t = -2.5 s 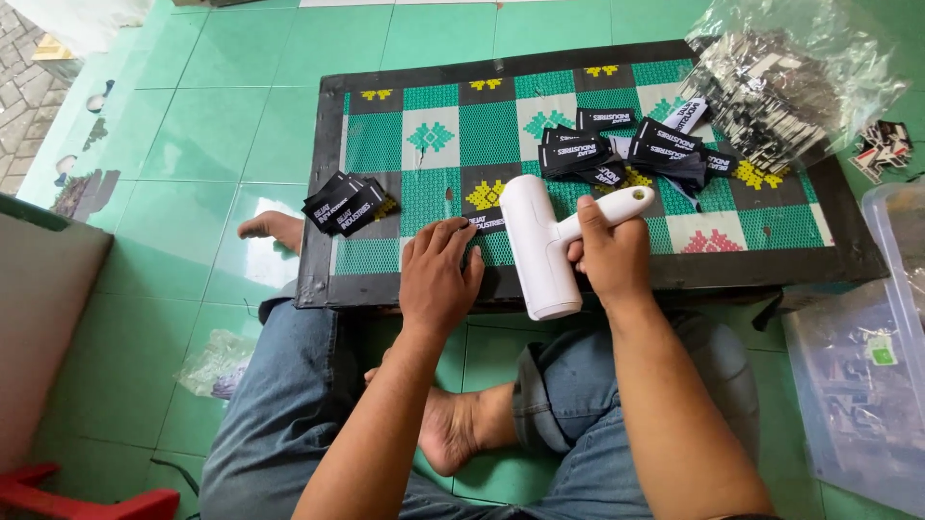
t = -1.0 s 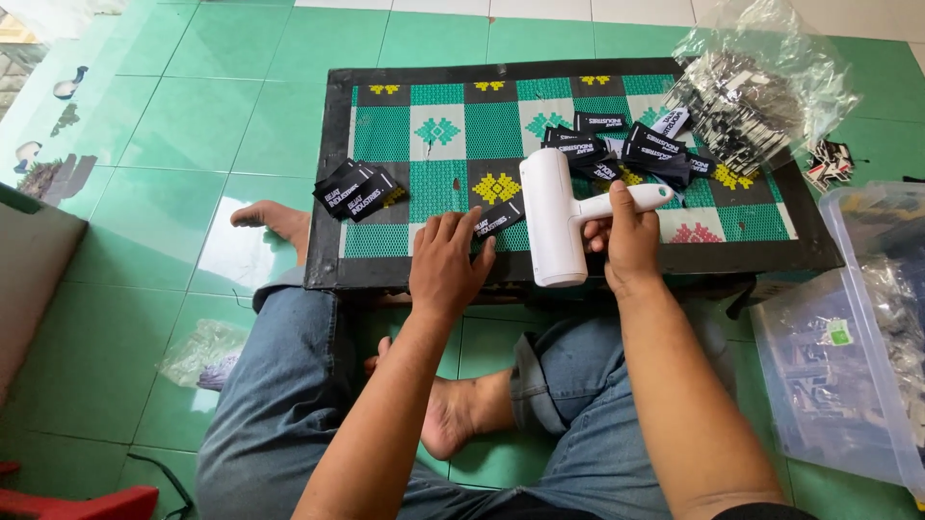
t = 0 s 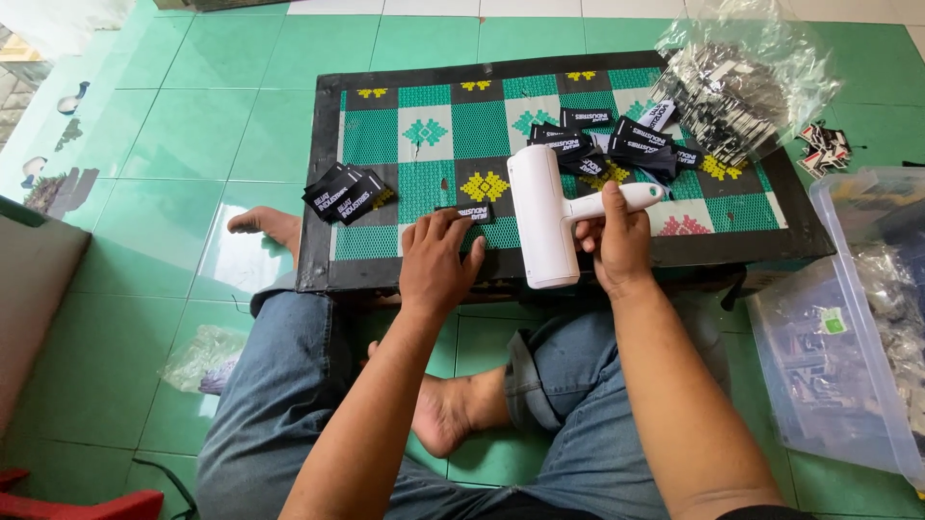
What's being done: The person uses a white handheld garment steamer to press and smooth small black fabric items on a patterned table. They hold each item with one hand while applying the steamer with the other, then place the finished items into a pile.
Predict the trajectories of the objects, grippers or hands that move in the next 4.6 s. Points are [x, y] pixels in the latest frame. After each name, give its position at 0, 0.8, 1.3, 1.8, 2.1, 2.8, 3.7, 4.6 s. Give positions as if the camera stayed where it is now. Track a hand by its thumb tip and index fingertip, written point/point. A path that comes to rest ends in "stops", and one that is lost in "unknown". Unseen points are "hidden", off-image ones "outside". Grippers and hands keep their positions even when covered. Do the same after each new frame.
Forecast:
white T-shaped handheld roller (steamer): [555, 214] [551, 216] [529, 226] [538, 229] [530, 231] [526, 227] [522, 234] [560, 218]
black fabric label with white reverse side: [464, 214] [485, 209] [476, 209] [481, 208] [478, 209] [475, 208] [471, 210] [486, 209]
left hand: [481, 239]/[468, 221] [487, 239]/[471, 219] [468, 234]/[466, 218] stops
right hand: [611, 183]/[592, 206] [607, 183]/[588, 206] [569, 189]/[553, 223] [570, 189]/[558, 228] [566, 190]/[551, 228] [561, 189]/[548, 223] [551, 192]/[540, 232] [604, 180]/[588, 211]

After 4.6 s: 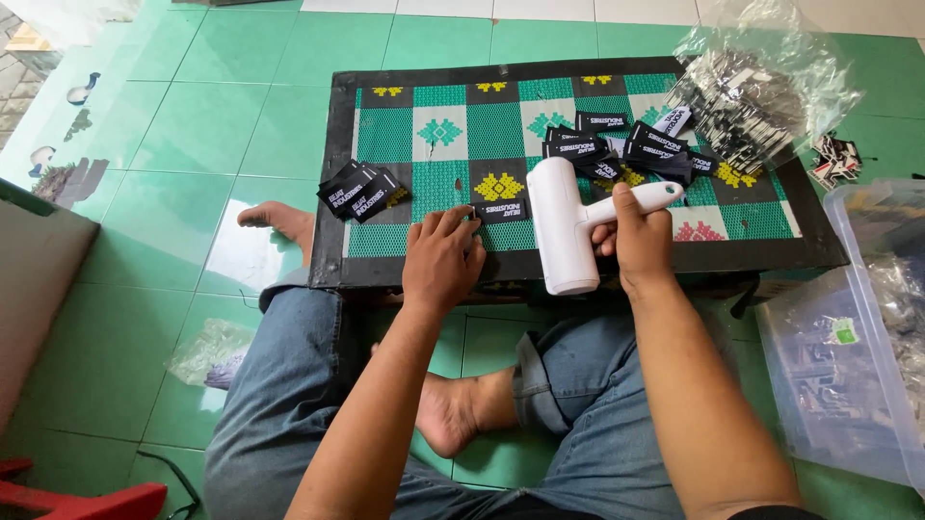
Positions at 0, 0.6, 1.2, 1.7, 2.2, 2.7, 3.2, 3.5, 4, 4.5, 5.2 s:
white T-shaped handheld roller (steamer): [574, 222] [587, 214] [575, 226] [543, 247] [572, 233] [574, 246] [586, 225] [589, 225] [588, 230] [585, 229] [550, 231]
black fabric label with white reverse side: [500, 211] [503, 219] [505, 225] [490, 231] [505, 231] [505, 230] [502, 219] [466, 212] [480, 226] [505, 219] [491, 212]
left hand: [475, 238]/[476, 224] [482, 268]/[483, 258] [492, 266]/[494, 243] [492, 262]/[489, 241] [491, 261]/[489, 242] [491, 260]/[489, 241] [490, 262]/[487, 239] [492, 263]/[484, 234] [500, 263]/[486, 223] [511, 266]/[497, 222] [508, 255]/[497, 226]
right hand: [620, 185]/[602, 215] [648, 189]/[622, 213] [632, 190]/[611, 218] [572, 204]/[563, 243] [611, 189]/[596, 228] [606, 201]/[597, 236] [643, 191]/[622, 220] [647, 192]/[624, 218] [641, 192]/[620, 219] [637, 192]/[616, 223] [585, 191]/[570, 228]

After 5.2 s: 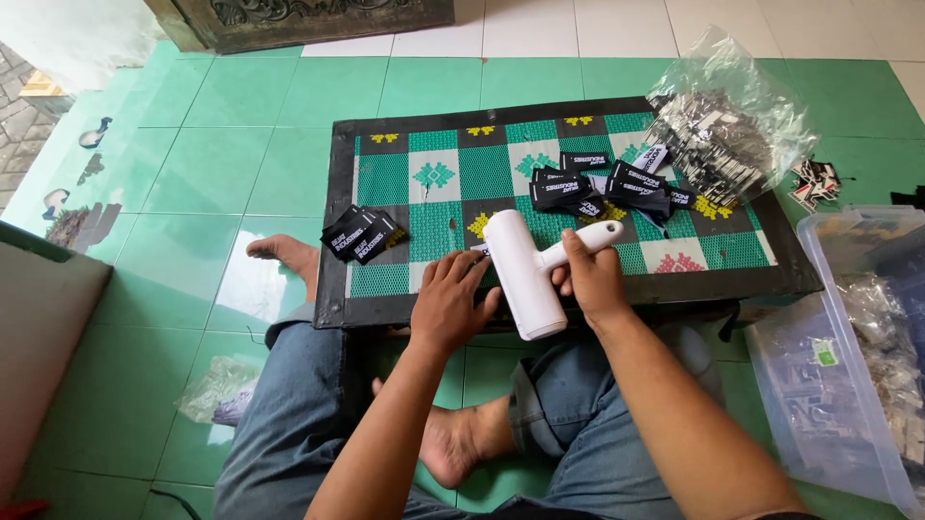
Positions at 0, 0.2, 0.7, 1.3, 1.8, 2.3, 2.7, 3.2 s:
white T-shaped handheld roller (steamer): [536, 267] [538, 270] [537, 277] [533, 277] [553, 275] [554, 273] [538, 276] [553, 270]
right hand: [566, 231]/[555, 264] [564, 234]/[557, 271] [565, 241]/[556, 273] [561, 244]/[553, 276] [580, 238]/[569, 276] [582, 237]/[571, 272] [565, 242]/[556, 272] [588, 237]/[577, 264]

